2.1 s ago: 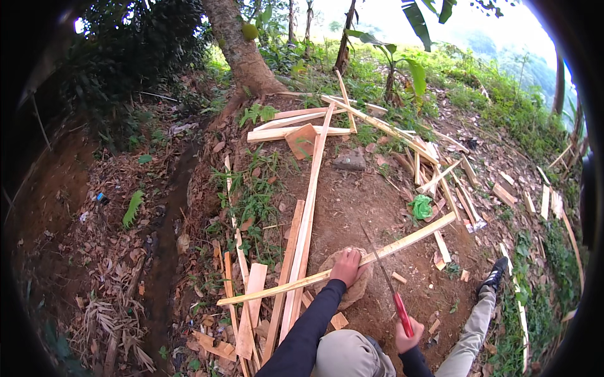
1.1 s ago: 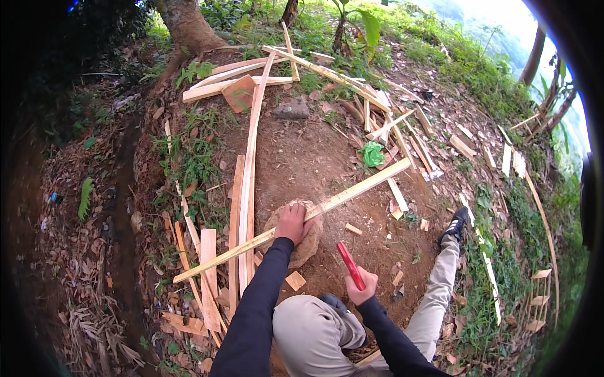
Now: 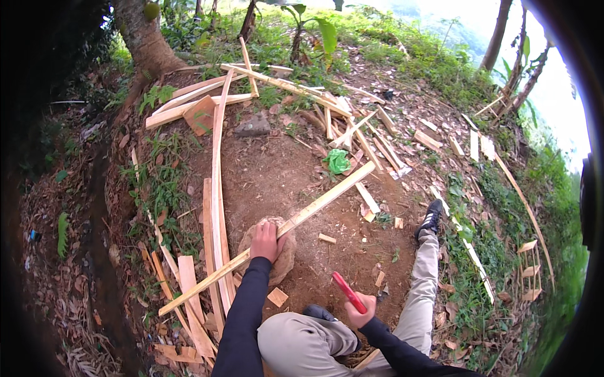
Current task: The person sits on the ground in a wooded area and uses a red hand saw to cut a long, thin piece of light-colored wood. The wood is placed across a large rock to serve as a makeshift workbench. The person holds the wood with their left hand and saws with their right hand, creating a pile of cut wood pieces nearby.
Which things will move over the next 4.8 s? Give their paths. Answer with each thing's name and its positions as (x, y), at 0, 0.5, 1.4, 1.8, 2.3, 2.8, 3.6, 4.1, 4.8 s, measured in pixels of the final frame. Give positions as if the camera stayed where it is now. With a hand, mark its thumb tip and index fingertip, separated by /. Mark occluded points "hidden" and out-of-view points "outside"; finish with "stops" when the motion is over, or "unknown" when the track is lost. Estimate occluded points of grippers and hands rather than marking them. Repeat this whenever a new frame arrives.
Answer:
red-handled hand saw: (336, 276) (326, 267) (325, 269) (328, 275) (325, 267) (323, 258) (335, 270) (339, 274) (316, 258)
right hand: (344, 300)/(347, 302) (337, 292)/(341, 294) (334, 294)/(337, 294) (338, 298)/(341, 299) (337, 295)/(339, 296) (336, 283)/(342, 287) (344, 295)/(347, 297) (348, 297)/(349, 300) (330, 284)/(335, 290)

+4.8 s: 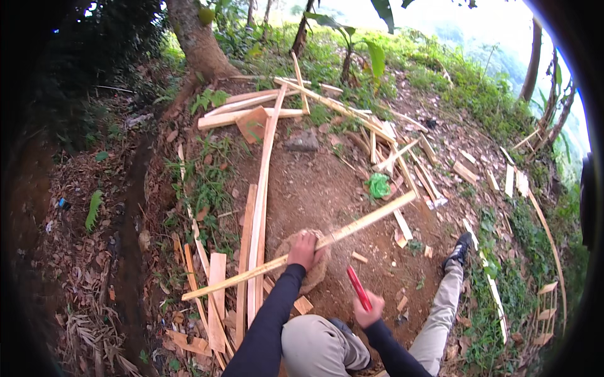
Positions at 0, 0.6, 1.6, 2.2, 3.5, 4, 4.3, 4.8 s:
red-handled hand saw: (350, 270) (364, 289) (349, 263) (348, 256) (353, 269) (349, 265) (358, 282) (362, 288)
right hand: (358, 297)/(362, 303) (367, 312)/(369, 316) (356, 292)/(358, 293) (355, 286)/(359, 291) (359, 295)/(361, 298) (355, 294)/(358, 296) (364, 305)/(366, 309) (366, 310)/(369, 315)

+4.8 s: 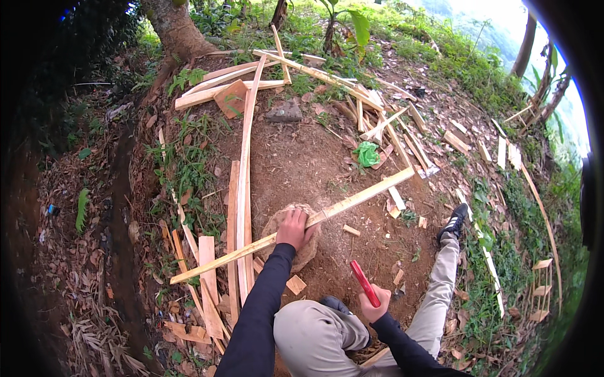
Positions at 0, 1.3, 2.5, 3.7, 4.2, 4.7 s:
red-handled hand saw: (354, 265) (344, 240) (346, 248) (332, 234) (340, 246) (348, 257)
right hand: (360, 288)/(364, 293) (356, 273)/(356, 274) (353, 276)/(357, 281) (340, 267)/(346, 270) (351, 275)/(355, 281) (356, 284)/(360, 288)

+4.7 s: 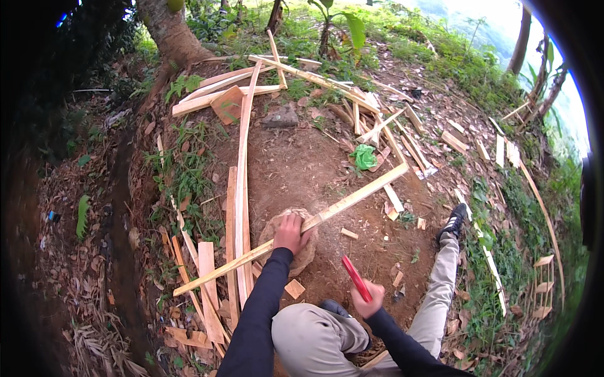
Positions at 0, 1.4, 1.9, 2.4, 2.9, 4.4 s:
red-handled hand saw: (345, 260) (339, 246) (336, 243) (334, 234) (328, 225) (354, 270)
right hand: (354, 287)/(358, 291) (349, 277)/(352, 281) (348, 274)/(351, 278) (344, 268)/(349, 273) (340, 259)/(345, 263) (362, 298)/(366, 302)

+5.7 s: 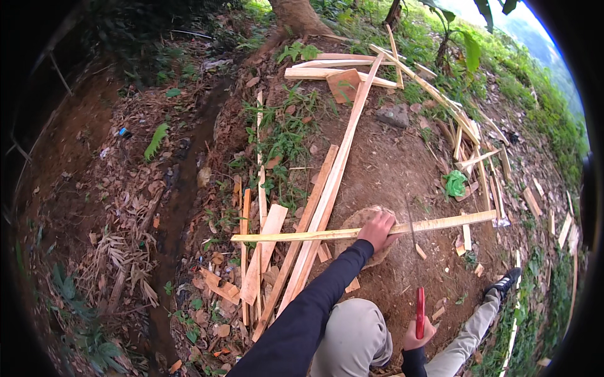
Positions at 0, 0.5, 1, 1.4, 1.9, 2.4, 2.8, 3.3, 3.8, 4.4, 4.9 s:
red-handled hand saw: (420, 286) (415, 258) (414, 255) (417, 259) (422, 311) (436, 327) (442, 320) (445, 318) (448, 314) stops
thin pale yellow wood strip: (369, 232) (374, 235) (373, 235) (379, 234) (377, 232) (379, 232) (368, 234) (314, 219) (325, 221) (318, 228) (313, 228)
long pinkish wood plank: (338, 170) (338, 170) (338, 170) (338, 170) (338, 170) (338, 170) (338, 170) (338, 170) (338, 170) (338, 170) (313, 210)
left hand: (399, 234)/(390, 222) (396, 244)/(390, 230) (398, 240)/(389, 227) (396, 239)/(389, 227) (399, 235)/(388, 226) (401, 237)/(389, 223) (353, 243)/(336, 234) (311, 226)/(298, 235) (324, 229)/(310, 234) (326, 235)/(305, 232) (322, 235)/(310, 231)
right hand: (413, 317)/(413, 320) (406, 289)/(406, 289) (406, 291)/(408, 294) (410, 294)/(412, 299) (417, 341)/(417, 346) (428, 361)/(426, 367) (438, 350)/(433, 356) (445, 344)/(440, 351) (442, 344)/(445, 339) (443, 340)/(447, 334) (448, 336)/(448, 333)

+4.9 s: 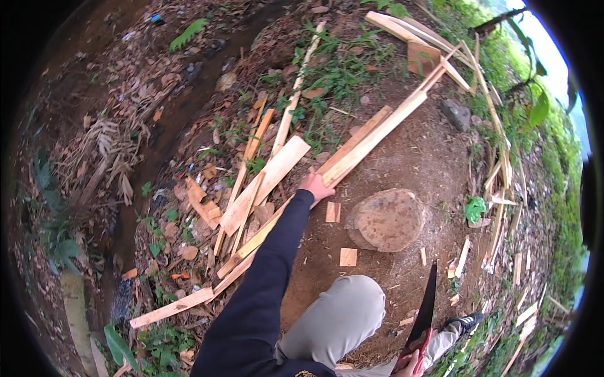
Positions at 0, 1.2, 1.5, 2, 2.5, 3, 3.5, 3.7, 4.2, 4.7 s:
red-handled hand saw: (423, 326) (415, 323) (413, 323) (418, 319) (416, 323) (413, 321) (410, 326) (412, 326) (421, 328) (485, 373)
thin pale yellow wood strip: (326, 179) (331, 186) (327, 186) (317, 152) (327, 143) (316, 157) (329, 156) (328, 154) (313, 155) (316, 118)
long pinkish wood plank: (347, 164) (399, 136) (394, 139) (400, 118) (401, 116) (391, 122) (383, 131) (382, 129) (381, 115) (388, 60)
left hand: (333, 192)/(320, 181) (337, 198)/(325, 187) (333, 196)/(320, 187) (317, 183)/(310, 172) (314, 178)/(301, 167) (320, 174)/(308, 156) (328, 168)/(322, 146) (327, 168)/(321, 145) (322, 170)/(323, 153) (297, 154)/(306, 136)
right hand: (414, 352)/(414, 349) (404, 347)/(401, 347) (399, 349)/(398, 349) (403, 346)/(397, 349) (398, 344)/(394, 347) (397, 345)/(391, 350) (396, 348)/(390, 357) (398, 349)/(391, 359) (405, 352)/(398, 359) outside

